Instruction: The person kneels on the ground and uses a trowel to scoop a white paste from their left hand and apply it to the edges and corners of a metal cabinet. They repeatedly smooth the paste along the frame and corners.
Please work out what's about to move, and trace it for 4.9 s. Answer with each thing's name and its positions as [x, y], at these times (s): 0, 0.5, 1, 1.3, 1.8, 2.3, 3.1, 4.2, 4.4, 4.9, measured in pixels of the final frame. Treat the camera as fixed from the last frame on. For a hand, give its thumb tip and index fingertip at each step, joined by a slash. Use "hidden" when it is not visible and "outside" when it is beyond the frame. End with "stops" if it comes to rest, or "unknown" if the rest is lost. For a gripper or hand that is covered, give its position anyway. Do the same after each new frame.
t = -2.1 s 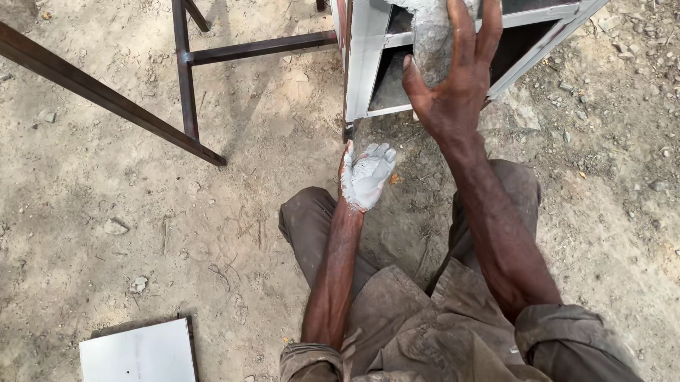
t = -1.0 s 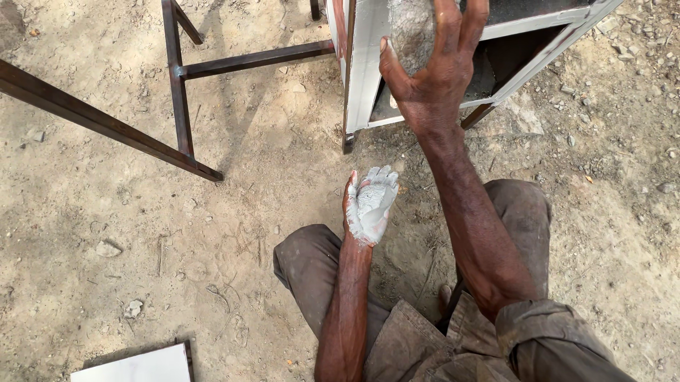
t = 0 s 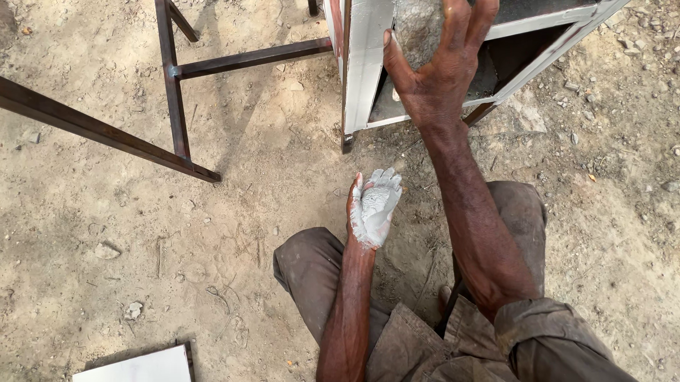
T-shaped putty trowel: [418, 15] [429, 21] [412, 25] [474, 139] [444, 177] [526, 1] [495, 176] [514, 1] [501, 0] outside
left hand: [357, 177]/[377, 172] [362, 177]/[383, 170] [352, 171]/[373, 164] [319, 174]/[364, 145] [308, 163]/[352, 123] [347, 178]/[373, 163] [307, 164]/[373, 124] [367, 178]/[389, 172] [371, 174]/[393, 169] [372, 174]/[394, 169]
right hand: [392, 46]/outside [401, 61]/[454, 8] [395, 77]/[428, 28] [499, 176]/[465, 143] [462, 217]/[451, 170] [555, 74]/outside [522, 193]/[477, 167] [475, 31]/outside [475, 47]/outside [495, 29]/outside

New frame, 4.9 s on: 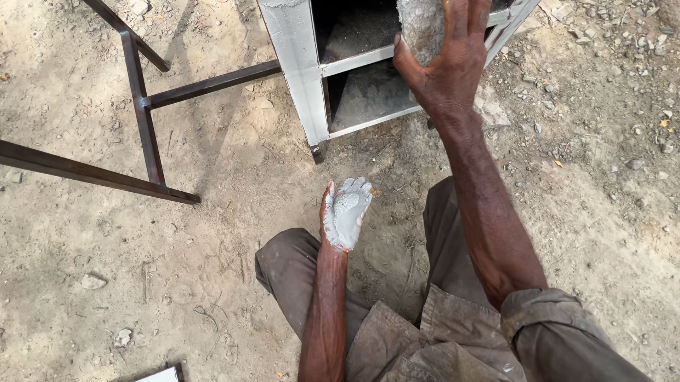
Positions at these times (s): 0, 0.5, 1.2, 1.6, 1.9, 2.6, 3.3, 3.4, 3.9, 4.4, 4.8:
T-shaped putty trowel: [421, 15] [432, 8] [432, 9] [419, 2] [426, 22] outside outside outside outside [462, 123] [368, 178]
left hand: [328, 184]/[352, 177] [332, 184]/[354, 178] [334, 179]/[356, 174] [333, 181]/[354, 176] [332, 180]/[353, 175] [341, 181]/[361, 177] [340, 180]/[360, 176] [339, 180]/[359, 176] [338, 178]/[357, 175] [310, 153]/[359, 125] [289, 150]/[326, 115]
right hand: [409, 45]/outside [421, 55]/[455, 3] [417, 60]/[449, 13] [404, 41]/outside [415, 72]/[437, 23] [451, 37]/outside [449, 45]/outside [455, 34]/outside [426, 25]/outside [502, 146]/[443, 123] [392, 220]/[376, 176]

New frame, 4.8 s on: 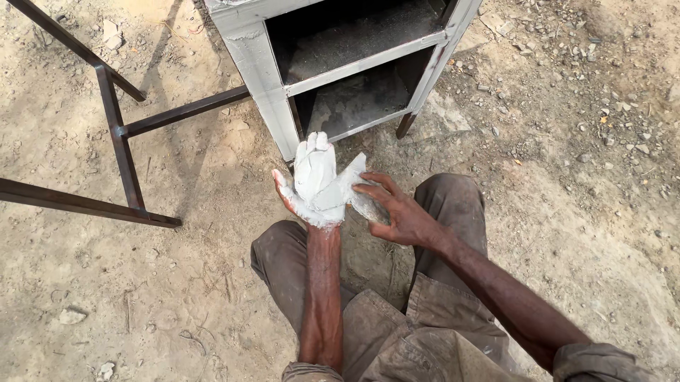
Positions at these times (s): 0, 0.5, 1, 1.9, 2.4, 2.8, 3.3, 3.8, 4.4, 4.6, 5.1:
T-shaped putty trowel: [346, 189] [399, 12] [401, 28] [310, 71] [431, 136] [394, 179] [472, 64] outside outside outside outside
left hand: [270, 169]/[303, 134] [291, 191]/[318, 173] [295, 202]/[319, 185] [304, 195]/[327, 183] [310, 152]/[358, 120] [341, 134]/[357, 126] [312, 154]/[340, 150] [313, 191]/[336, 182] [320, 194]/[340, 187] stops
right hand: [372, 226]/[353, 186] [398, 63]/[422, 10] [395, 49]/[420, 1] [347, 97]/[322, 57] [460, 157]/[412, 135] [405, 207]/[397, 172] [471, 112]/[478, 69] [465, 31]/outside [446, 35]/outside [461, 39]/outside [454, 9]/outside

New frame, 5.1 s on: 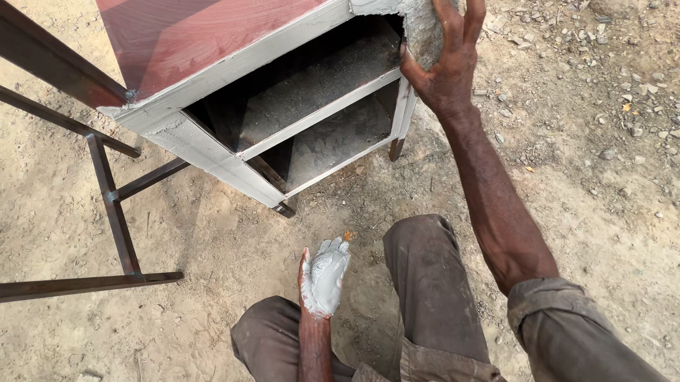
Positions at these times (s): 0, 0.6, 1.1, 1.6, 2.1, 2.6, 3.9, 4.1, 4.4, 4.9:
T-shaped putty trowel: [420, 11] [406, 21] [404, 42] [387, 33] [420, 64] [350, 229] [385, 40] [412, 55] [354, 111] [397, 59]
left hand: [305, 252]/[327, 239] [307, 248]/[329, 238] [309, 250]/[330, 240] [309, 247]/[333, 237] [303, 229]/[324, 212] [274, 206]/[323, 162] [287, 255]/[313, 233] [292, 251]/[318, 230] [295, 249]/[318, 231] [299, 249]/[321, 230]
right hand: [408, 47]/outside [404, 72]/[426, 21] [394, 89]/[420, 46] [394, 78]/[410, 29] [421, 126]/[446, 64] [374, 267]/[362, 218] [379, 76]/[398, 20] [402, 114]/[422, 60] [376, 151]/[366, 103] [410, 85]/[406, 37]

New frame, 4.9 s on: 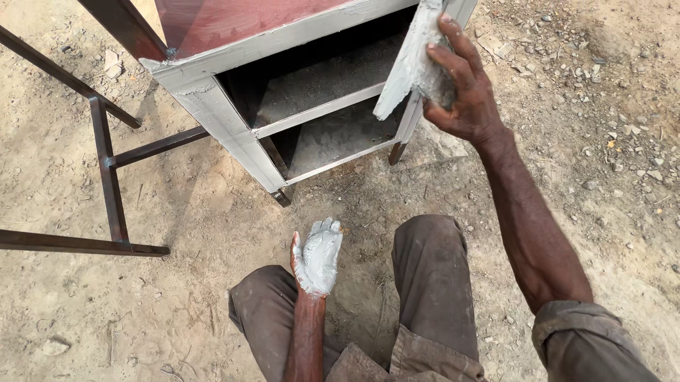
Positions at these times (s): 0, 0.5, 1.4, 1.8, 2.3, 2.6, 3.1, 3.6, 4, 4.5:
T-shaped putty trowel: [418, 62] [392, 195] [441, 93] [450, 141] [397, 209] [366, 225] [350, 267] [358, 221] [336, 201] [264, 269]
left hand: [295, 234]/[318, 219] [275, 204]/[329, 171] [287, 231]/[322, 209] [290, 227]/[329, 203] [241, 216]/[297, 182] [298, 188]/[332, 170] [245, 210]/[286, 173] [218, 210]/[256, 195] [208, 251]/[238, 235] [228, 254]/[260, 226]
right hand: [425, 89]/[430, 42] [422, 213]/[391, 196] [490, 113]/[446, 92] [453, 182]/[445, 145] [414, 226]/[397, 201] [387, 234]/[365, 217] [390, 257]/[351, 276] [398, 221]/[355, 233] [354, 228]/[335, 201] [296, 299]/[271, 267]

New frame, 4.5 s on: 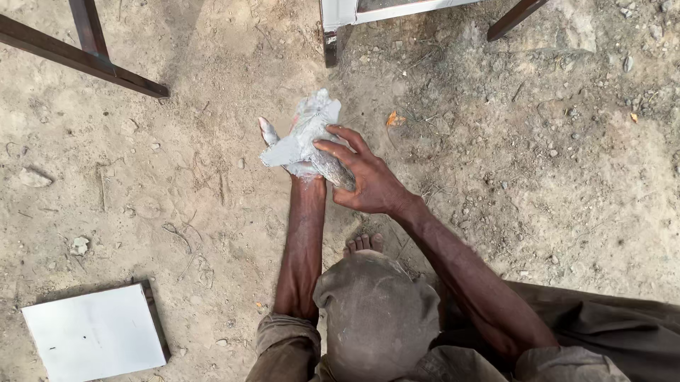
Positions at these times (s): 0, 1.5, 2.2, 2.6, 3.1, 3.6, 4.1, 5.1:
T-shaped putty trowel: [310, 143] outside outside outside outside outside outside outside
left hand: [262, 112]/[307, 85] [294, 157]/[327, 153] [305, 167]/[337, 162] [308, 169]/[338, 165] [312, 168]/[342, 165] [313, 164]/[342, 162] [314, 164]/[344, 162] [295, 127]/[329, 111]
right hand: [345, 191]/[321, 144] [381, 3]/outside [390, 11]/outside outside outside [387, 5]/outside outside [423, 63]/[466, 10]

